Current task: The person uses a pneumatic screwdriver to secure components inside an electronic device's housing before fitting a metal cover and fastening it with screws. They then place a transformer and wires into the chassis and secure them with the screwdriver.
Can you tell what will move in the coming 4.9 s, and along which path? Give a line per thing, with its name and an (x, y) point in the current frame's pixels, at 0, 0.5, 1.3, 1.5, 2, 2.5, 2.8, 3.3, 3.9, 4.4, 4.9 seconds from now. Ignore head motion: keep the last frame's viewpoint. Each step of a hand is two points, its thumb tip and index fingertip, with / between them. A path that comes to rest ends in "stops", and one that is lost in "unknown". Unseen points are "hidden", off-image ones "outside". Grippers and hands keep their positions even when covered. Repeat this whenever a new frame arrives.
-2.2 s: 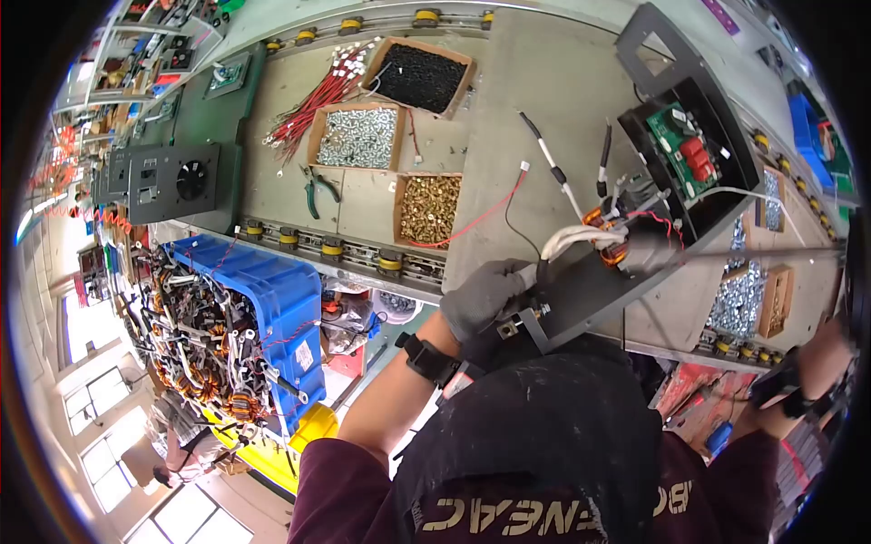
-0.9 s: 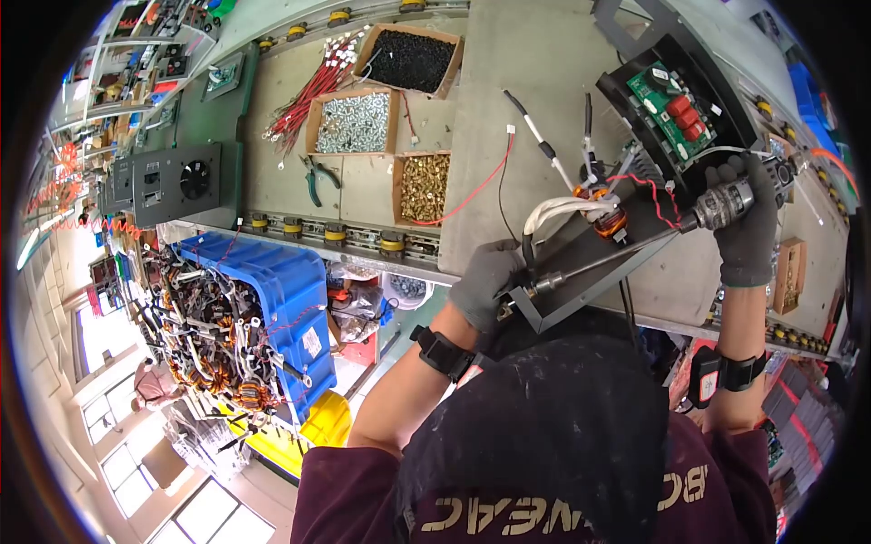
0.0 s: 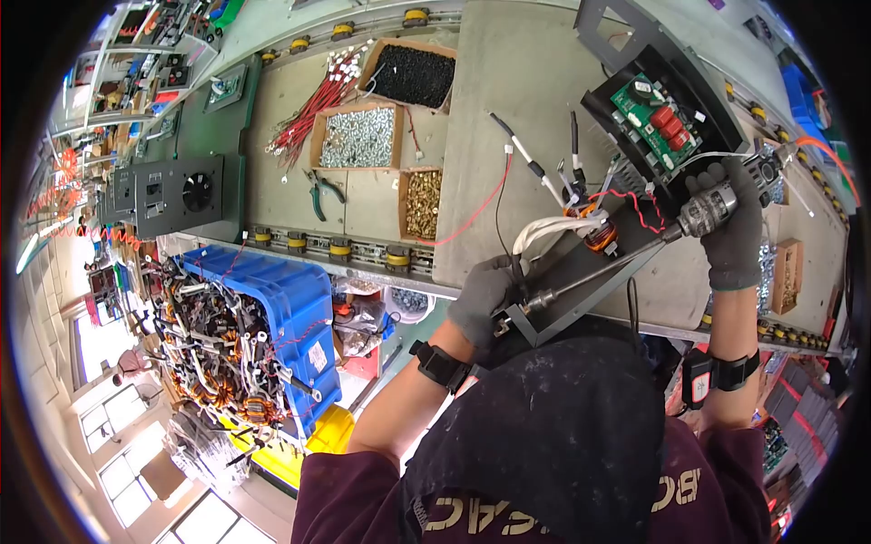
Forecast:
dark metal chassis with circuit board and transformer: (626, 204) (634, 178) (618, 181) (608, 181) (568, 149) (705, 205) stops
long silver metal strip: hidden hidden hidden hidden hidden hidden (709, 178) (719, 183) (688, 207) stops
left hand: (524, 262)/(531, 266) (511, 271)/(520, 267) (505, 273)/(515, 273) (455, 252)/(457, 242) (398, 204)/(357, 178) (456, 217)/(447, 182) (462, 225)/(458, 203) (465, 231)/(462, 218) (460, 225)/(463, 216) (450, 214)/(453, 212) (535, 225)/(529, 224)

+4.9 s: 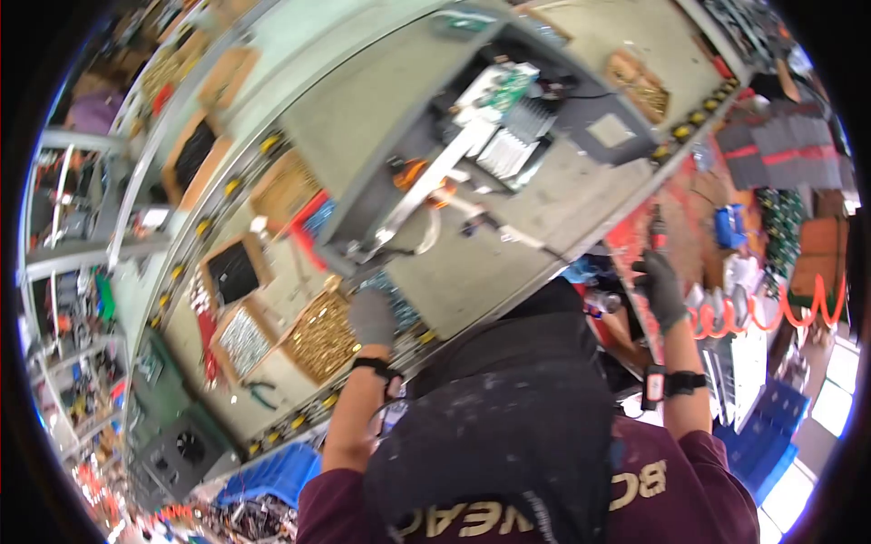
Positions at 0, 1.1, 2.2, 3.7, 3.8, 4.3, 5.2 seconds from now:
red pneumatic screwdriver: (657, 231) (667, 230) (671, 86) (533, 44) (537, 42) (507, 39) (558, 56)
left hand: (379, 300)/(377, 302) (378, 303)/(367, 302) (516, 177)/(521, 171) (456, 140)/(439, 132) (457, 137)/(440, 134) (463, 139)/(446, 138) (434, 158)/(459, 166)
right hand: (651, 256)/(643, 252) (641, 250)/(634, 240) (708, 72)/(663, 28) (505, 52)/(502, 24) (511, 51)/(508, 23) (470, 58)/(462, 29) (546, 51)/(521, 13)

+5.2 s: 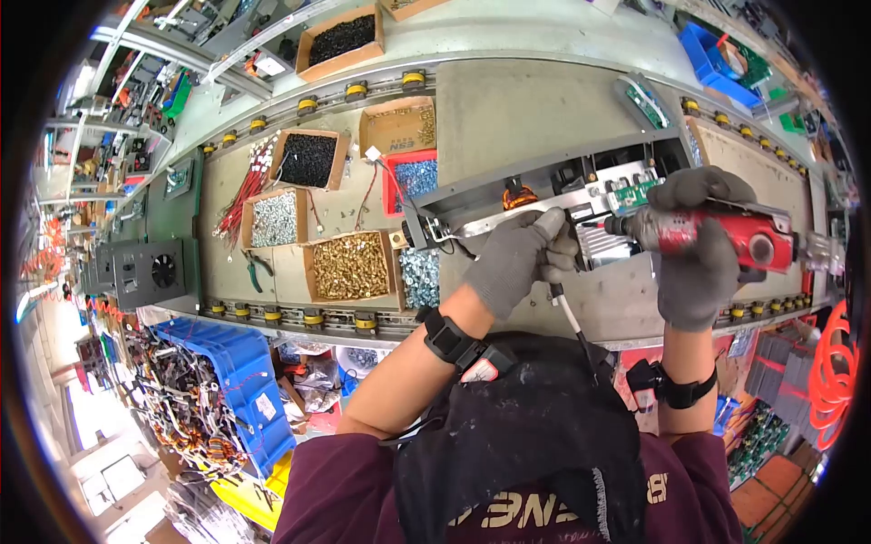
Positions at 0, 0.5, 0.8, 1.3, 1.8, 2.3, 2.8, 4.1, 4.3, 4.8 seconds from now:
red pneumatic screwdriver: (708, 237) (718, 338) (722, 351) (752, 312) (740, 286) (729, 278) (723, 269) (730, 189) (726, 186) (710, 186)
left hand: (555, 211)/(568, 230) (580, 236)/(597, 262) (585, 239)/(598, 268) (599, 253)/(591, 251) (578, 267)/(580, 266) (578, 264)/(581, 262) (580, 268)/(585, 263) (597, 228)/(594, 224) (605, 229)/(598, 221) (599, 242)/(601, 230)
right hand: (702, 223)/(708, 178) (699, 338)/(729, 283) (691, 356)/(731, 302) (757, 309)/(759, 269) (749, 271)/(742, 255) (736, 258)/(726, 252) (731, 249)/(723, 242) (719, 173)/(719, 148) (714, 172)/(715, 143) (664, 179)/(684, 149)

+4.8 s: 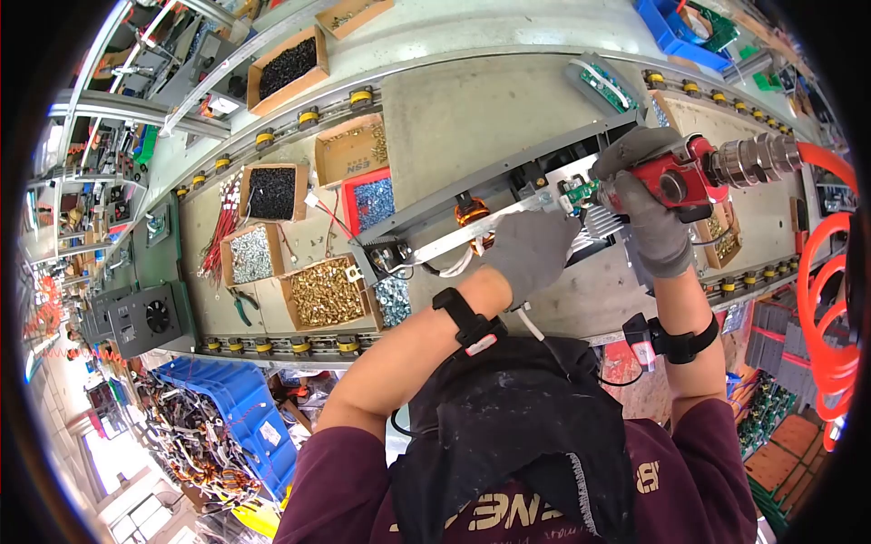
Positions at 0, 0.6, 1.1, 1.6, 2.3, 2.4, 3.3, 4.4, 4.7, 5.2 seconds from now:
dark metal chassis with circuit board and transformer: (520, 207) (520, 207) (520, 207) (520, 207) (520, 207) (520, 207) (520, 207) (578, 257) (577, 238) (594, 248)
red pneumatic screwdriver: (664, 184) (720, 319) (708, 414) (683, 363) (739, 299) (761, 259) (754, 211) (789, 303) (776, 281) (781, 313)
left hand: (556, 249)/(557, 235) (553, 232)/(568, 231) (576, 277)/(583, 306) (527, 351)/(549, 337) (570, 281)/(594, 276) (580, 245)/(603, 237) (586, 290)/(592, 266) (529, 223)/(522, 201) (571, 167)/(555, 160) (578, 219)/(588, 187)
right hand: (609, 182)/(628, 145) (725, 318)/(743, 253) (700, 422)/(737, 355) (694, 349)/(689, 330) (747, 279)/(723, 265) (767, 238)/(740, 219) (758, 198)/(750, 162) (798, 305)/(796, 274) (792, 277)/(783, 258) (800, 312)/(792, 288)

